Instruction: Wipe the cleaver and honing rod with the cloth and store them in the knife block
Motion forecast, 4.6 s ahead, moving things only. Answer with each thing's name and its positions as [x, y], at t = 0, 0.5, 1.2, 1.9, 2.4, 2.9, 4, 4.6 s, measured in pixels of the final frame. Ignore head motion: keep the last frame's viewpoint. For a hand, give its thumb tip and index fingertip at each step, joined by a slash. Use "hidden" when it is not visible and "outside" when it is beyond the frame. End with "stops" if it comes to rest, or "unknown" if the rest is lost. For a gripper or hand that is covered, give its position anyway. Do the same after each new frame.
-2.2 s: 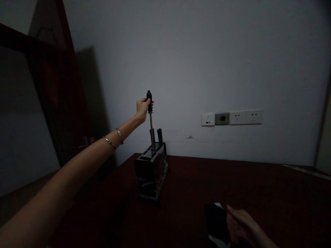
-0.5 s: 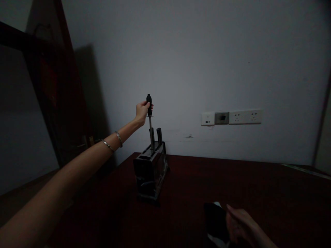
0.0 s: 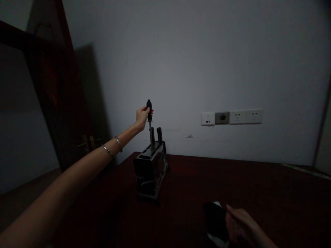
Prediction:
black-handled honing rod: [150, 121] [151, 126] [152, 134] [153, 137] stops
left hand: [150, 108]/[152, 109] [151, 118]/[152, 118] [152, 128]/[153, 127] [154, 134]/[154, 133] [153, 137]/[153, 134] [153, 139]/[154, 136] [149, 118]/[149, 112] [216, 195]/[218, 194]
right hand: [225, 204]/[229, 230] [225, 205]/[229, 229] [226, 205]/[229, 229] [225, 205]/[227, 228] [224, 206]/[227, 229] [224, 206]/[227, 229] [223, 209]/[225, 231] [229, 209]/[233, 215]

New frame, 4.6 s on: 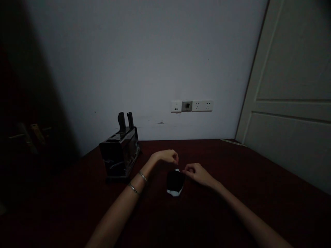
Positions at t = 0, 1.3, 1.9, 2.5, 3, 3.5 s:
black cloth with white trim: [175, 183] [188, 165] [198, 176] [202, 174] [250, 186] [260, 192]
right hand: [183, 171]/[186, 175] [199, 150]/[198, 150] [202, 169]/[202, 164] [189, 174]/[189, 164] [226, 180]/[232, 171] [235, 183]/[239, 173]

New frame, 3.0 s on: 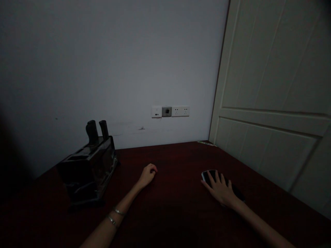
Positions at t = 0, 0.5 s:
black cloth with white trim: [221, 185] [228, 190]
right hand: [203, 183]/[207, 173] [209, 185]/[212, 174]

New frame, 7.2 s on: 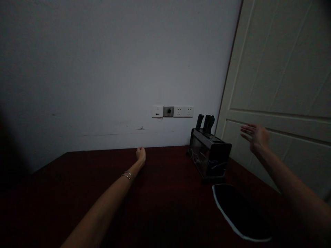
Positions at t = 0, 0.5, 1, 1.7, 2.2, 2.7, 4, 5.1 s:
left hand: [147, 146]/[146, 145] [129, 158]/[128, 157] [132, 169]/[133, 163] stops
right hand: [252, 125]/[246, 124] [167, 158]/[165, 153] [157, 179]/[159, 170] unknown

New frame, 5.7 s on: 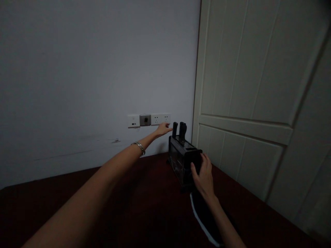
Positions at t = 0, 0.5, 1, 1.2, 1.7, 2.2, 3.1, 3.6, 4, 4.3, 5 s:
black-handled steel cleaver: [175, 130] [175, 130] [176, 130] [176, 130] [177, 129] [179, 123] [174, 107] [154, 117] [140, 142] [136, 156] [124, 166]
left hand: [171, 129]/[170, 125] [178, 131]/[177, 130] [178, 130]/[177, 130] [178, 130]/[177, 130] [180, 123]/[179, 123] [182, 112]/[180, 113] [175, 86]/[172, 86] [155, 89]/[152, 89] [142, 115]/[141, 112] [139, 129]/[137, 125] [130, 142]/[129, 138]
right hand: [194, 164]/[201, 153] [194, 164]/[201, 153] [195, 164]/[201, 153] [196, 163]/[202, 153] [197, 163]/[204, 153] [198, 163]/[205, 153] [201, 163]/[208, 154] [207, 152]/[208, 143] [157, 107]/[159, 90] [130, 118]/[138, 109] [120, 135]/[132, 139]

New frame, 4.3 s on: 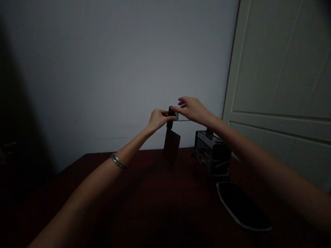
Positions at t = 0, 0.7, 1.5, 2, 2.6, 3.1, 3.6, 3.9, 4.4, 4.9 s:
black-handled steel cleaver: [171, 138] [164, 144] [165, 142] [162, 153] [159, 162] [156, 168] [153, 170] [147, 174] [147, 184] [146, 187]
left hand: [175, 118]/[173, 115] [169, 127]/[167, 125] [152, 134]/[152, 142] [156, 152]/[156, 161] [160, 169]/[155, 177] [159, 178]/[150, 187] [154, 182]/[147, 191] [148, 188]/[140, 194] [145, 198]/[139, 204] [145, 201]/[138, 205]
right hand: [173, 108]/[176, 102] [163, 121]/[170, 125] [156, 134]/[159, 133] [155, 174]/[152, 170] [155, 194]/[150, 186] [152, 201]/[148, 192] [149, 208]/[142, 196] [169, 207]/[160, 195] [184, 198]/[175, 188] [185, 196]/[176, 188]

